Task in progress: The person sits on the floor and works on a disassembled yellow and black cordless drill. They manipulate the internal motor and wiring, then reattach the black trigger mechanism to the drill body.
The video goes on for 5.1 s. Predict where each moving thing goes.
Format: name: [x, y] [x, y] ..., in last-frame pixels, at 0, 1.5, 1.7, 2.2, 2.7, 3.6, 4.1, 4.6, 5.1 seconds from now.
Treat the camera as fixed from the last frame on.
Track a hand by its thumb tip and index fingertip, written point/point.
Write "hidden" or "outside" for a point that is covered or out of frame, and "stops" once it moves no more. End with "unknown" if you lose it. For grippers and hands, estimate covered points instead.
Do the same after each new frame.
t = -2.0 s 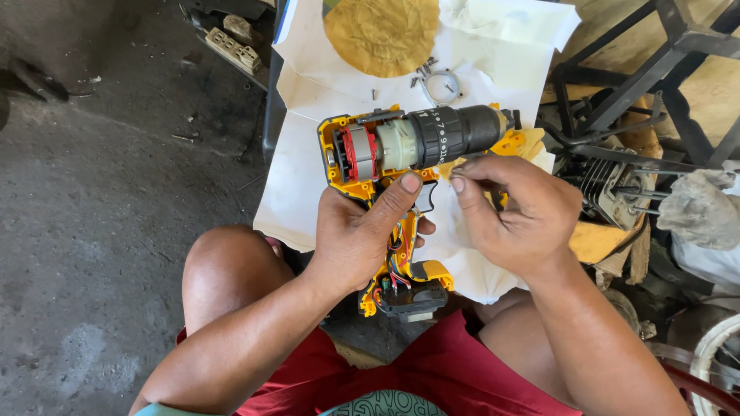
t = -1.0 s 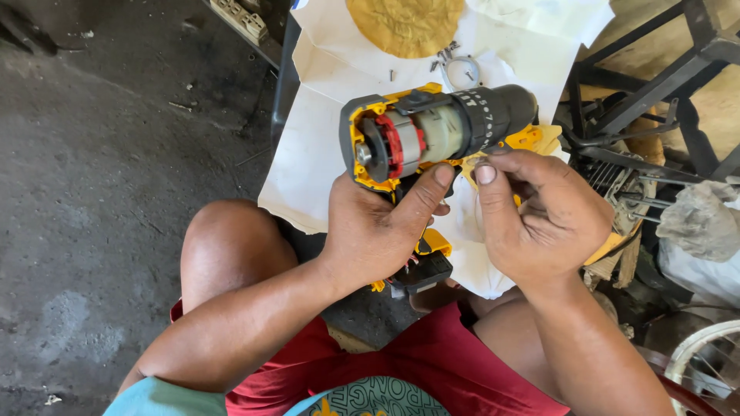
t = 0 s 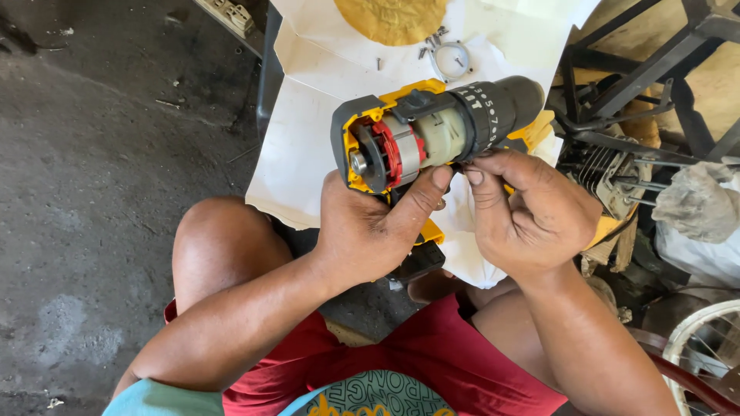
opened yellow and black cordless drill: [425, 150] [413, 140] [421, 145] [422, 148] [409, 140] [416, 157] [411, 153] [417, 179] [414, 183]
left hand: [445, 174]/[446, 163] [432, 162]/[440, 143] [438, 166]/[445, 156] [435, 170]/[441, 144] [427, 162]/[432, 160] [433, 175]/[443, 167] [428, 171]/[435, 165] [434, 197]/[438, 197] [433, 199]/[439, 203]
right hand: [476, 167]/[486, 161] [454, 167]/[477, 156] [461, 163]/[473, 168] [455, 172]/[457, 170] [453, 152]/[456, 159] [468, 175]/[455, 180] [492, 170]/[480, 184] [456, 197]/[449, 200] [450, 211]/[455, 211]

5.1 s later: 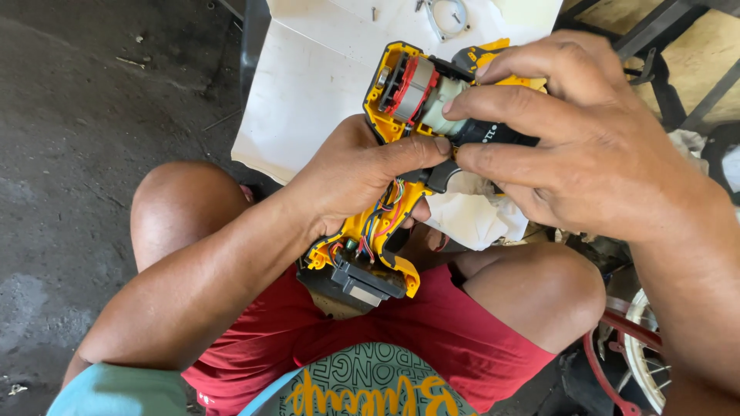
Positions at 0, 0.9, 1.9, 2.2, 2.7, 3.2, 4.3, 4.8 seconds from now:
opened yellow and black cordless drill: [428, 129] [431, 139] [443, 135] [436, 137] [460, 155] [449, 159] [438, 146] [433, 136]
left hand: [449, 147]/[451, 155] [448, 163]/[447, 177] [448, 160]/[445, 173] [450, 157]/[451, 168] [453, 178]/[451, 194] [448, 185]/[427, 202] [451, 165]/[457, 164] [446, 153]/[454, 155]
right hand: [470, 157]/[472, 160] [477, 169]/[465, 173] [477, 174]/[472, 177] [571, 159]/[591, 157] [488, 165]/[504, 100] [472, 182]/[481, 96] [570, 124]/[577, 110] [491, 198]/[479, 166]

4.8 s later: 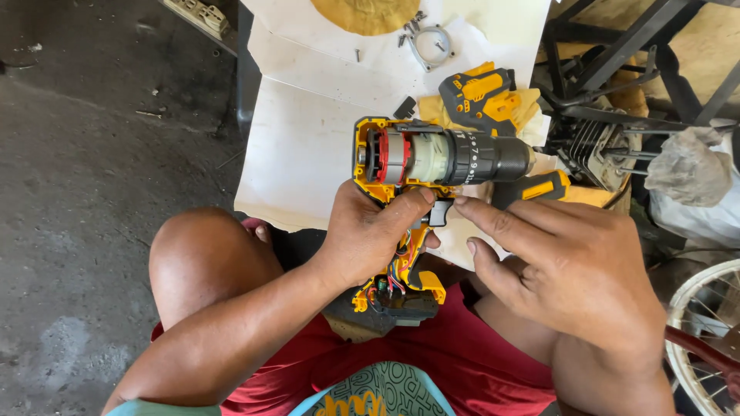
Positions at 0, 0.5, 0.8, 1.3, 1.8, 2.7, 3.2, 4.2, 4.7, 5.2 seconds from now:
opened yellow and black cordless drill: [416, 176] [424, 189] [423, 199] [421, 208] [427, 210] [412, 144] [407, 141] [389, 116] [374, 104] [365, 100]
yellow and black drill housing half: [491, 110] [491, 110] [491, 110] [491, 110] [491, 110] [491, 110] [491, 110] [491, 110] [496, 125] [501, 129]
left hand: [430, 192]/[439, 192] [433, 210]/[437, 219] [430, 220]/[431, 231] [419, 238]/[409, 251] [429, 238]/[422, 254] [427, 145]/[431, 156] [422, 151]/[423, 164] [394, 129]/[424, 133] [380, 110]/[392, 121] [269, 99]/[388, 85]
right hand: [477, 234]/[461, 204] [468, 197]/[460, 170] [474, 209]/[447, 173] [470, 218]/[466, 182] [468, 236]/[467, 178] [449, 160]/[455, 138] [443, 166]/[458, 132] [429, 267]/[442, 176] [485, 173]/[501, 132] [487, 168]/[515, 110]

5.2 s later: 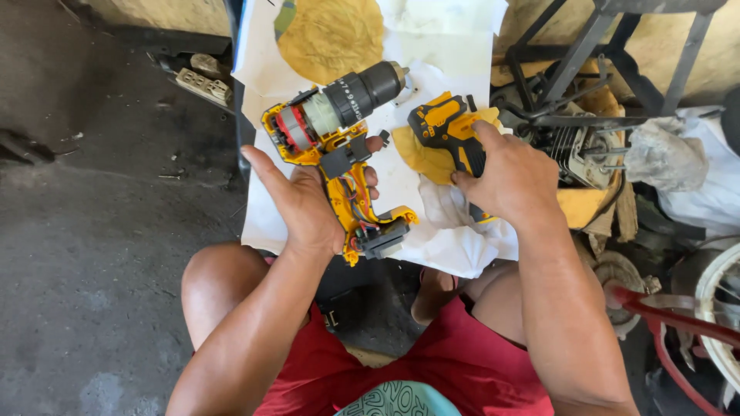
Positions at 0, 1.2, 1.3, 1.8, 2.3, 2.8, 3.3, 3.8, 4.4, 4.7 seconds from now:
opened yellow and black cordless drill: [330, 136] [338, 149] [331, 141] [341, 150] [352, 151] [351, 150] [348, 149] [359, 151] stops
small black plastic switch piece: [384, 136] hidden hidden [410, 145] [363, 160] [355, 164] [355, 163] [355, 162] [374, 161] [377, 161]
yellow and black drill housing half: [460, 144] [423, 115] stops
left hand: [252, 145]/[350, 123] [362, 182]/[365, 170] [354, 182]/[357, 173] [355, 190]/[373, 169] [366, 196]/[377, 202] [361, 199]/[366, 197] [362, 201]/[349, 198] [358, 175]/[378, 173] [351, 182]/[380, 180] [349, 186]/[379, 181]
right hand: [458, 180]/[476, 127] [394, 171]/[411, 154] [401, 164]/[409, 156] [401, 151]/[409, 126] [366, 156]/[365, 151] [367, 160]/[353, 167] [366, 151]/[356, 161] [364, 158]/[358, 161] [372, 183]/[379, 167] [384, 177]/[383, 152]

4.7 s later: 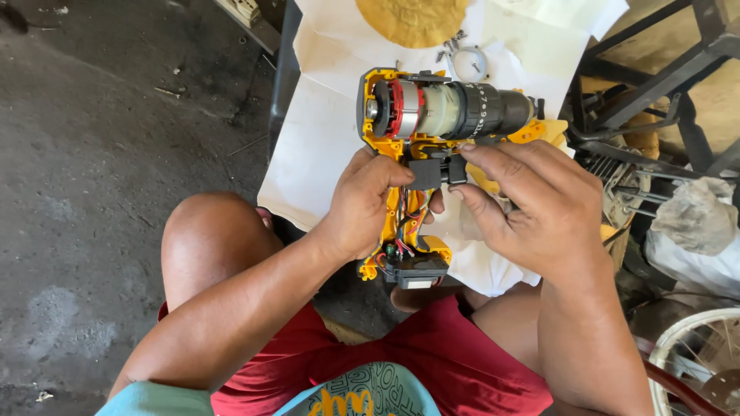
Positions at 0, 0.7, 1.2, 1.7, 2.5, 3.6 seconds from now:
opened yellow and black cordless drill: [425, 133] [436, 143] [436, 141] [432, 141] [439, 148] [423, 137]
small black plastic switch piece: [437, 150] [444, 159] [443, 160] [440, 160] [442, 164] hidden
yellow and black drill housing half: [526, 132] [526, 132] [526, 132] [526, 132] [526, 132] [521, 152]
left hand: [405, 173]/[436, 176] [434, 192]/[446, 189] [433, 196]/[444, 193] [431, 194]/[436, 206] [444, 178]/[455, 190] [426, 175]/[444, 156]
right hand: [460, 179]/[467, 151] [457, 201]/[467, 167] [457, 194]/[463, 167] [451, 191]/[460, 167] [461, 196]/[457, 168] [510, 199]/[538, 127]

